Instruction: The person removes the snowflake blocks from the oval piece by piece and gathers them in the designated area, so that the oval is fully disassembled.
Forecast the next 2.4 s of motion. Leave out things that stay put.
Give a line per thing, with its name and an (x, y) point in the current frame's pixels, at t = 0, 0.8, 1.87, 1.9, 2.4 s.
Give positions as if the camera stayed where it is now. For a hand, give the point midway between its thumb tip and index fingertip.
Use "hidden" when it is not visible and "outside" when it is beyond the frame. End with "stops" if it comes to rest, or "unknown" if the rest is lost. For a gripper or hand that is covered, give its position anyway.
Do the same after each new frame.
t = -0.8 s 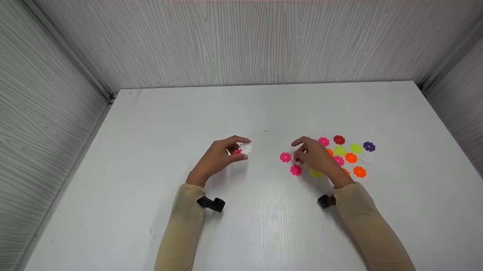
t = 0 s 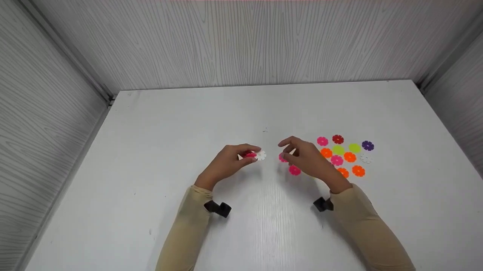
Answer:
pink snowflake block: (251, 155) (259, 160) (263, 161) (262, 161) (262, 156)
white snowflake block: (260, 155) (268, 161) (273, 161) stops
right hand: (276, 148) (268, 157) (267, 161) (268, 161) (268, 157)

